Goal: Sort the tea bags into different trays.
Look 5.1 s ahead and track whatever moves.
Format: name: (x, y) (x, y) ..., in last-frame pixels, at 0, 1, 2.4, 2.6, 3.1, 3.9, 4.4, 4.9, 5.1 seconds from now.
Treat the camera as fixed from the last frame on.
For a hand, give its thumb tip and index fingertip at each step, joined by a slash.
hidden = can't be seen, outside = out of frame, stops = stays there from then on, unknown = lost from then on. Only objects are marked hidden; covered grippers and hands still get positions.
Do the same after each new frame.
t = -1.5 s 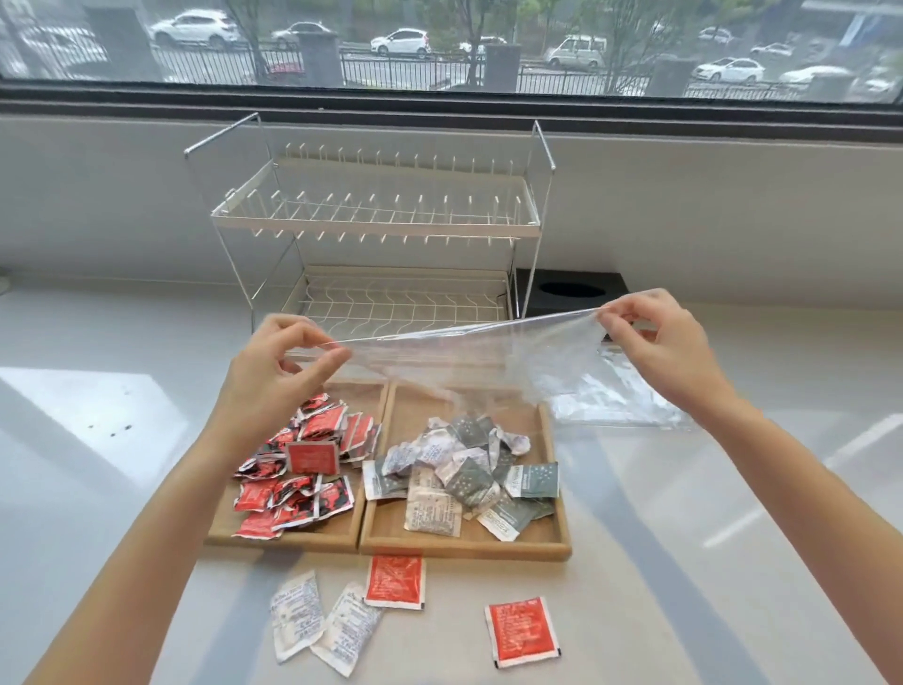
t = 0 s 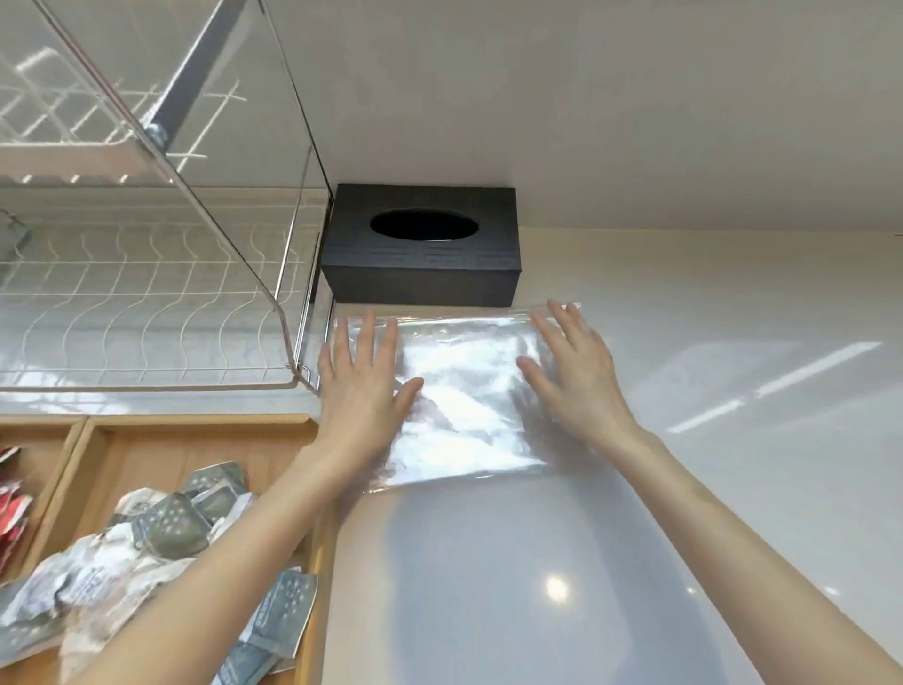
left hand: (416, 367)/(385, 309) outside/(205, 578) outside outside outside outside outside outside/(74, 639) (16, 683)/(72, 613)
right hand: (523, 353)/(533, 308) outside/(380, 577) outside outside outside outside outside outside/(154, 640) outside/(172, 622)

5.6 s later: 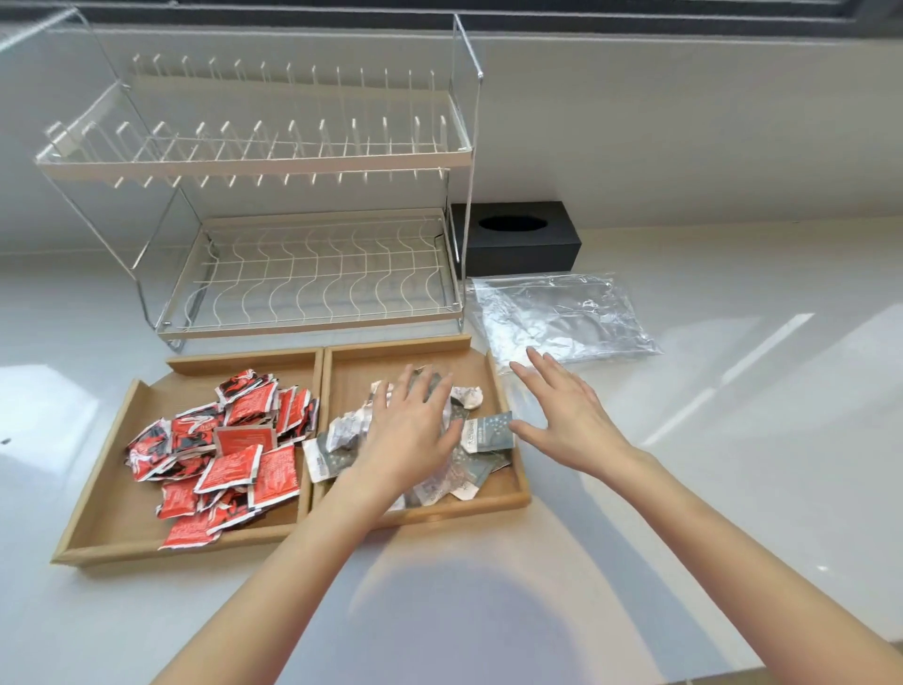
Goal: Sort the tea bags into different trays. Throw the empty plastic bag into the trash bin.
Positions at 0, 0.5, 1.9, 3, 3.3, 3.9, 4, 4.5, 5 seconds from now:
clear plastic bag: (559, 318) (559, 318) (563, 336) (516, 609) outside outside outside outside outside
left hand: (458, 408)/(449, 361) (565, 388)/(541, 371) (558, 351)/(554, 351) (456, 641)/(431, 597) outside outside outside outside outside
right hand: (508, 414)/(509, 353) (594, 367)/(586, 320) (567, 315)/(567, 296) (573, 556)/(574, 548) outside outside outside outside outside

